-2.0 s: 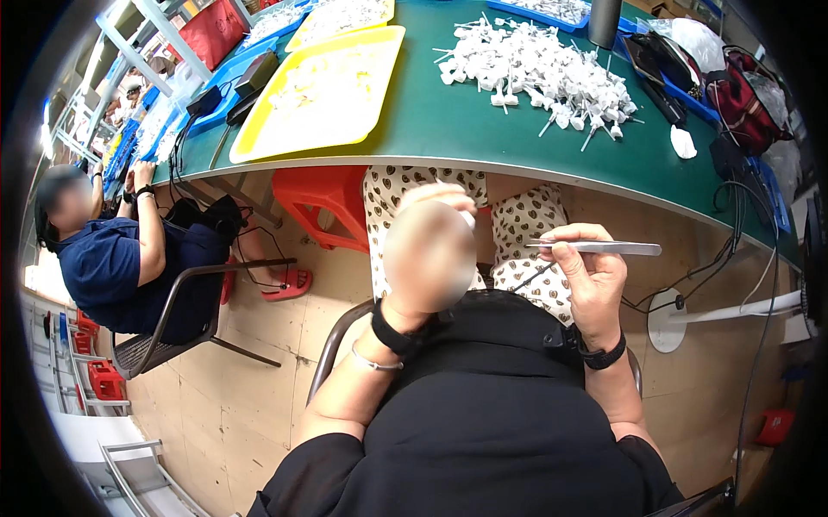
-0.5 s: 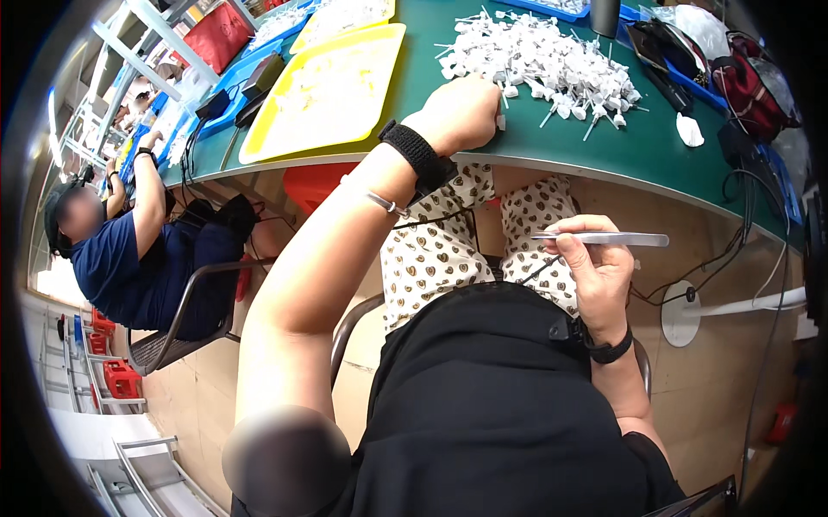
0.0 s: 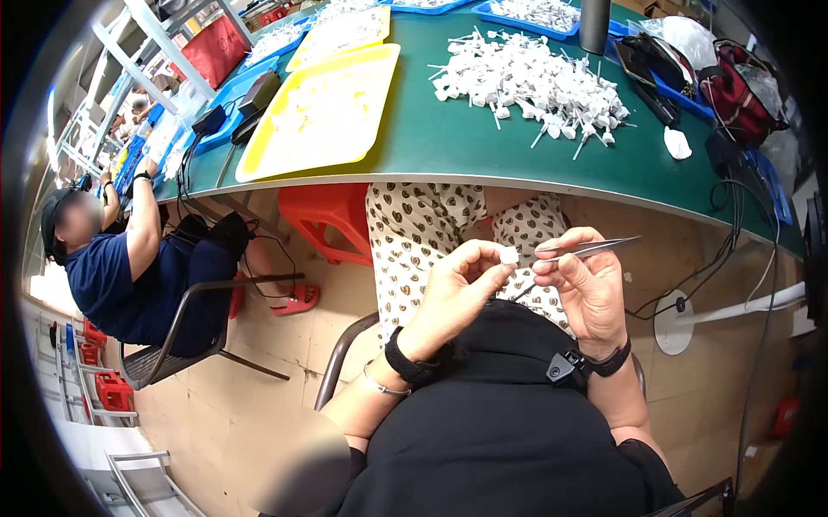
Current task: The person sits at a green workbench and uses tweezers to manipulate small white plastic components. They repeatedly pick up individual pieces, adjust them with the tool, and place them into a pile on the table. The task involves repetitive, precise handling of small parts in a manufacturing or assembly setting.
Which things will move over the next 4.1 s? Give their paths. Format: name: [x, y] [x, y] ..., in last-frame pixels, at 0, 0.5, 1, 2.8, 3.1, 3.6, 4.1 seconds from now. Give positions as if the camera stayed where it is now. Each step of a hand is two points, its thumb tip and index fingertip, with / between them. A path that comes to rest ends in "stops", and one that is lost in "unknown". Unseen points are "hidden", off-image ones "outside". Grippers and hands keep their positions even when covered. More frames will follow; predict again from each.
metal tweezers: [589, 248] [578, 262] [573, 272] stops
small white plastic component: [508, 256] [504, 266] [508, 270] stops
left hand: [506, 269]/[508, 257] [504, 276]/[503, 266] [507, 279]/[509, 268] [511, 281]/[511, 274] stops
right hand: [565, 256]/[560, 237] [530, 267]/[531, 252] [519, 272]/[521, 264] stops

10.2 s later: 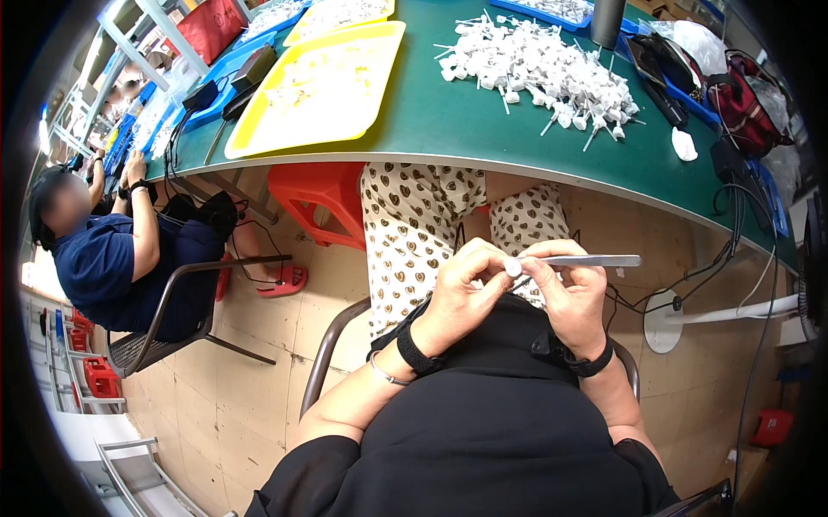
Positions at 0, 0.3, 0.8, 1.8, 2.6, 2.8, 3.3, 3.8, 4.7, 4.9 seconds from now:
metal tweezers: [580, 260] [578, 262] [583, 258] [581, 259] [595, 260] [595, 252] [594, 250] [590, 253] [610, 247] [592, 253]
small white plastic component: [512, 268] [512, 267] [511, 266] hidden [509, 263] [497, 238] [440, 178] hidden hidden hidden
small white plastic component: hidden hidden hidden hidden hidden hidden hidden hidden [495, 215] [505, 254]
right hand: [525, 261]/[525, 259] [525, 261]/[525, 258] [531, 259]/[530, 255] [528, 258]/[528, 253] [541, 259]/[543, 248] [546, 252]/[550, 235] [545, 249]/[550, 231] [539, 250]/[544, 235] [570, 244]/[571, 225] [550, 254]/[556, 232]

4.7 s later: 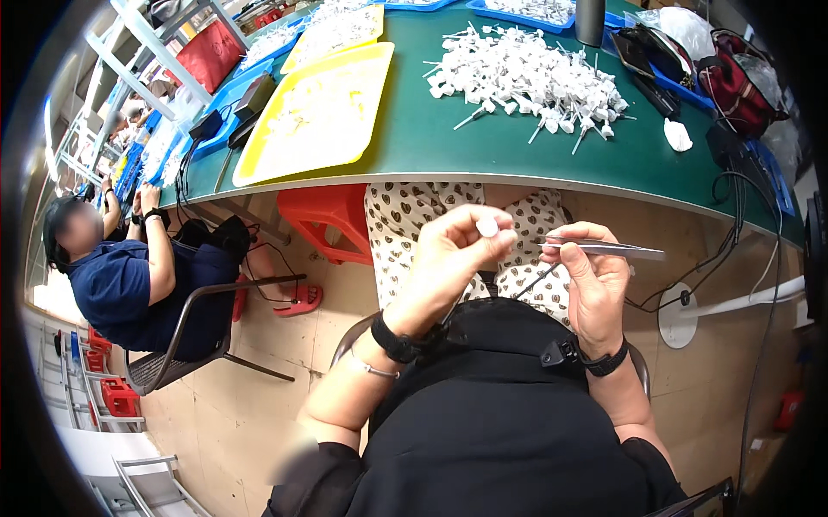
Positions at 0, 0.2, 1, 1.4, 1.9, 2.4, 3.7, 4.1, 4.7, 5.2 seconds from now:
metal tweezers: [602, 248] [585, 256] [572, 266] stops
small white plastic component: [488, 226] [502, 263] [509, 271] stops
left hand: [505, 229]/[502, 225] [514, 271]/[510, 274] [512, 277]/[515, 267] stops
right hand: [561, 249]/[562, 229] [543, 260]/[548, 238] [523, 269]/[523, 260] stops

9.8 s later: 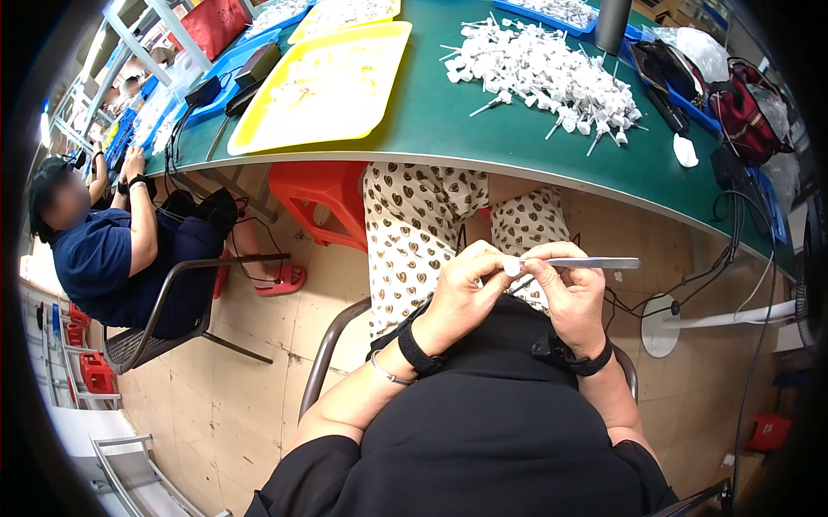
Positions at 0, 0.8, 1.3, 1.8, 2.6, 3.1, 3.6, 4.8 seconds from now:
metal tweezers: [580, 262] [580, 263] [577, 268] [578, 261] [579, 273] [575, 279] [571, 280] [577, 274]

